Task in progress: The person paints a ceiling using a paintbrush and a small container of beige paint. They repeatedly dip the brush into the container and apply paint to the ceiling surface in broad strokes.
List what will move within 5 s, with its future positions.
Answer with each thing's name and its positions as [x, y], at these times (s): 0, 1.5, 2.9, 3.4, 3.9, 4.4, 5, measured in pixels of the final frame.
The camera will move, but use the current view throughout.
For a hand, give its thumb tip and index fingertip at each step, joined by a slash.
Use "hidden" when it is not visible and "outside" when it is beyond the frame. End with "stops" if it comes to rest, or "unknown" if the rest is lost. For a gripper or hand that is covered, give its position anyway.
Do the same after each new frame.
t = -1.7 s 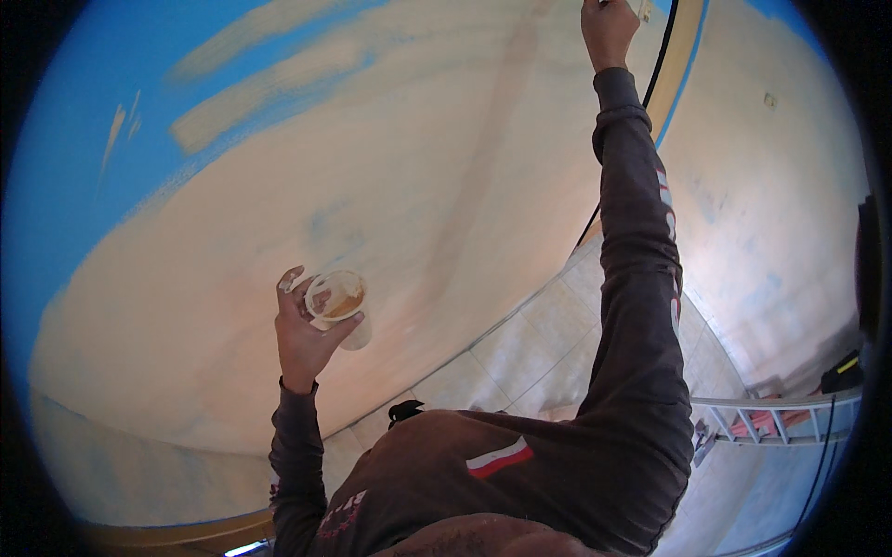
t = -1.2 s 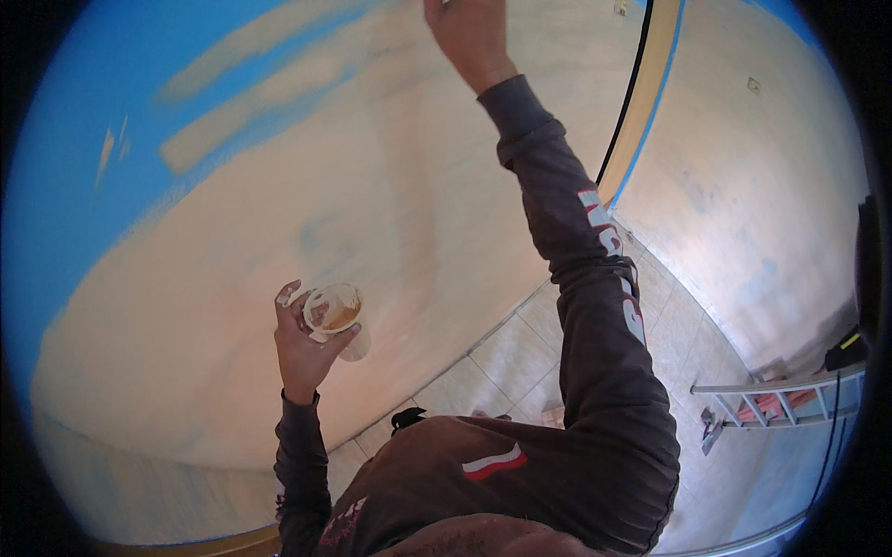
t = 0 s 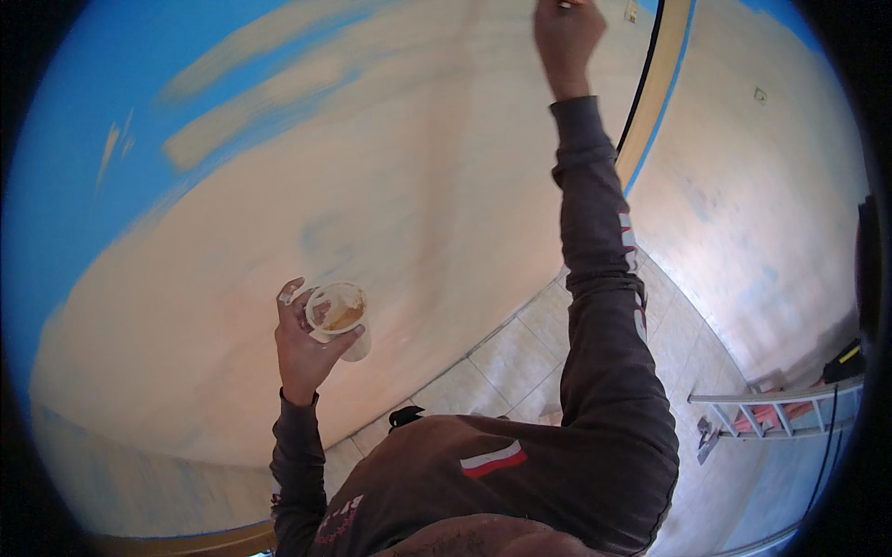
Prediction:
clear plastic paint cup: [337, 315] [336, 325] [326, 330] [324, 324] [319, 331] [337, 324] [342, 312]
left hand: [355, 327]/[302, 279] [355, 342]/[291, 284] [343, 344]/[287, 295] [343, 338]/[285, 291] [340, 345]/[274, 297] [357, 339]/[300, 287] [359, 331]/[304, 276]

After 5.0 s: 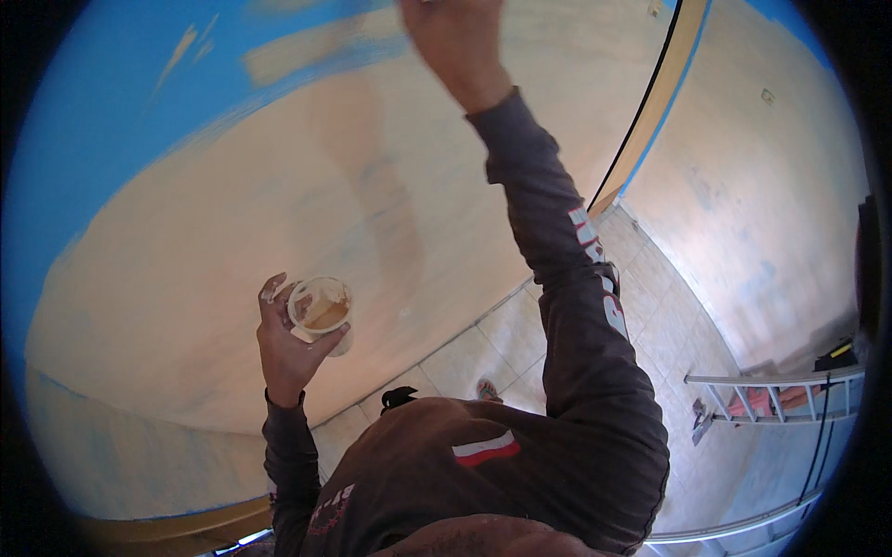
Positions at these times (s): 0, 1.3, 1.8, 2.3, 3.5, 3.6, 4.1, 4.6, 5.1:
clear plastic paint cup: [322, 308] [318, 325] [314, 326] [316, 323] [313, 321] [313, 320] [320, 348] [279, 352] [290, 355]
orange-handled paintbrush: hidden [583, 12] [440, 14] hidden [380, 40] [400, 80] outside outside outside
left hand: [340, 326]/[283, 274] [337, 345]/[280, 288] [334, 347]/[278, 289] [331, 345]/[292, 289] [333, 343]/[274, 285] [337, 345]/[273, 285] [345, 376]/[277, 320] [311, 380]/[235, 320] [318, 382]/[246, 325]
right hand: outside outside outside [534, 1]/outside [386, 48]/[383, 35] [420, 84]/[409, 76] outside outside outside

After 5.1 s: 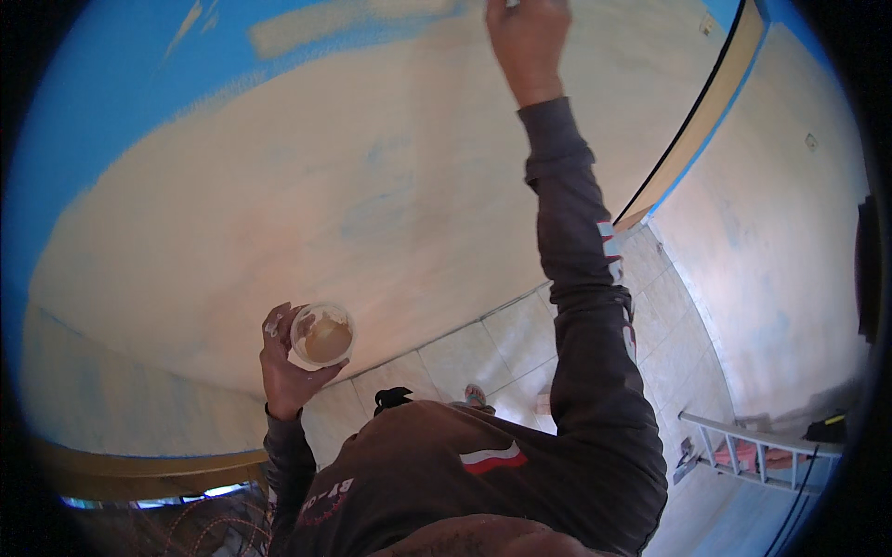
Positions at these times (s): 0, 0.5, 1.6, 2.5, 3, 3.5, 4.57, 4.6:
clear plastic paint cup: [322, 334] [324, 335] [322, 337] [394, 314] [457, 331] [455, 342] [413, 326] [412, 327]
orange-handled paintbrush: [511, 3] hidden [449, 5] [469, 319] [511, 322] [513, 331] [461, 322] [461, 322]
left hand: [343, 360]/[287, 304] [343, 359]/[290, 303] [341, 361]/[287, 305] [402, 340]/[384, 285] [461, 358]/[454, 302] [465, 369]/[444, 309] [420, 354]/[403, 296] [420, 355]/[404, 297]
right hand: outside outside outside [496, 316]/[482, 314] [543, 320]/[524, 320] [547, 325]/[525, 325] [496, 309]/[473, 313] [496, 310]/[473, 314]

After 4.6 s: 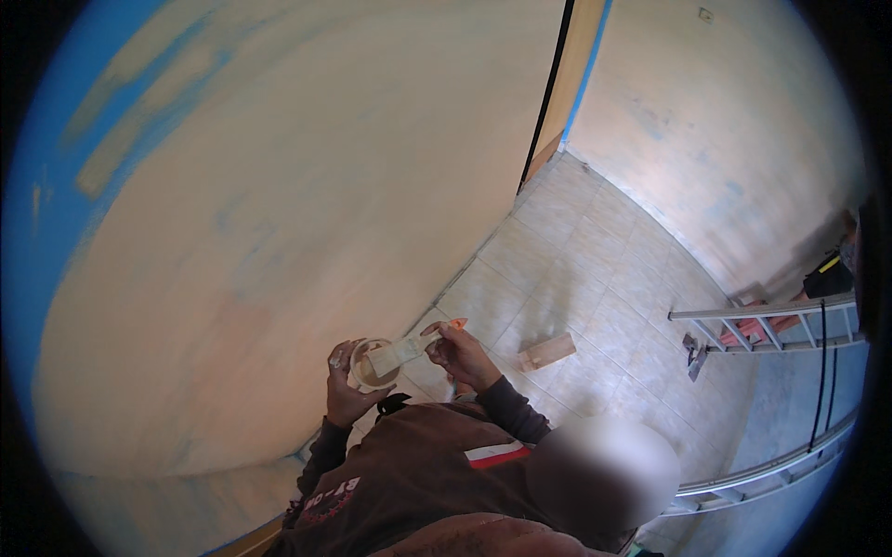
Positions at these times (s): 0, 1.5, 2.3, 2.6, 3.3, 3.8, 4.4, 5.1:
clear plastic paint cup: [374, 365] [354, 362] [344, 314] [348, 314] [341, 317] [338, 322] [307, 293] [249, 292]
orange-handled paintbrush: [414, 345] [400, 327] [352, 287] [348, 293] [361, 278] [380, 281] [361, 249] [291, 214]
left hand: [391, 386]/[354, 342] [378, 382]/[328, 342] [369, 339]/[305, 289] [374, 339]/[309, 289] [370, 337]/[302, 294] [365, 337]/[299, 302] [334, 303]/[263, 270] [270, 292]/[187, 259]
right hand: [442, 322]/[423, 333] [423, 300]/[406, 313] [344, 279]/[347, 277] [340, 297]/[347, 285] [359, 257]/[360, 264] [382, 266]/[381, 273] [374, 232]/[368, 237] [320, 183]/[306, 195]

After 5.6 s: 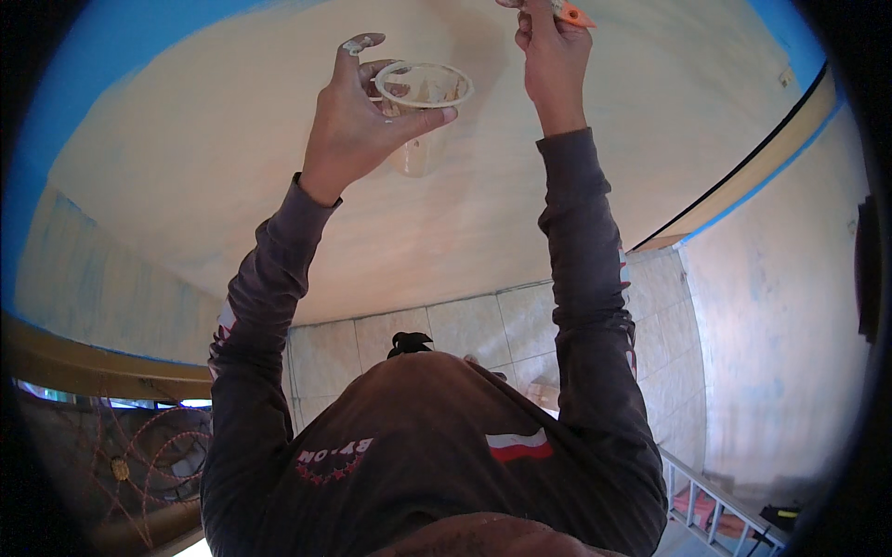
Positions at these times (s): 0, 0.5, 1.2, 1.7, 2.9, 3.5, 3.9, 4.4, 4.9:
clear plastic paint cup: [420, 103] [414, 112] [412, 126] [399, 131] [382, 131] [384, 131] [376, 131] [353, 138] [363, 139]
orange-handled paintbrush: [537, 6] [652, 41] [545, 3] [674, 51] [631, 16] [641, 40] [531, 16] [540, 2] [659, 54]
left hand: [441, 114]/[381, 40] [431, 120]/[373, 47] [428, 139]/[374, 61] [421, 141]/[360, 66] [399, 144]/[344, 70] [400, 146]/[347, 65] [391, 147]/[333, 67] [365, 148]/[307, 80] [378, 155]/[320, 78]
right hand: outside [666, 45]/[658, 35] [557, 6]/[546, 3] [680, 57]/[677, 50] [645, 21]/[637, 19] [634, 35]/[639, 34] [521, 14]/outside [548, 8]/[540, 5] [672, 58]/[666, 55]

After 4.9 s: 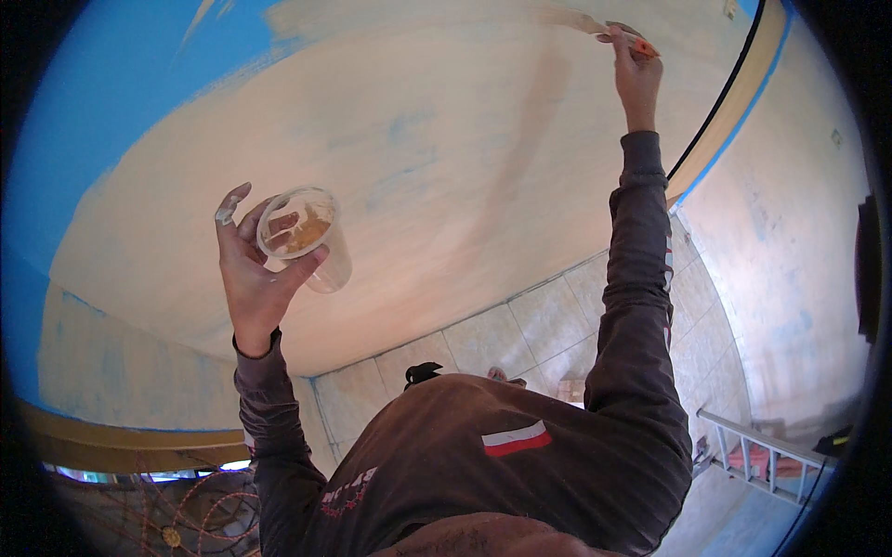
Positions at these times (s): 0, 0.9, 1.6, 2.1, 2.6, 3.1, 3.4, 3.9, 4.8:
clear plastic paint cup: [302, 234] [303, 238] [312, 235] [308, 225] [308, 223] [282, 261] [263, 260] [312, 241] [319, 240]
orange-handled paintbrush: [599, 31] [507, 31] [551, 28] [383, 14] outside [616, 18] [650, 20] outside outside
left hand: [320, 247]/[248, 186] [322, 253]/[254, 187] [335, 254]/[265, 179] [331, 246]/[254, 167] [326, 243]/[256, 162] [298, 281]/[238, 208] [282, 283]/[217, 205] [330, 263]/[267, 183] [334, 262]/[274, 186]
right hand: [613, 32]/[607, 29] [525, 31]/[515, 23] [543, 25]/[550, 17] [370, 25]/outside outside [629, 21]/[618, 24] [657, 20]/[656, 18] outside outside

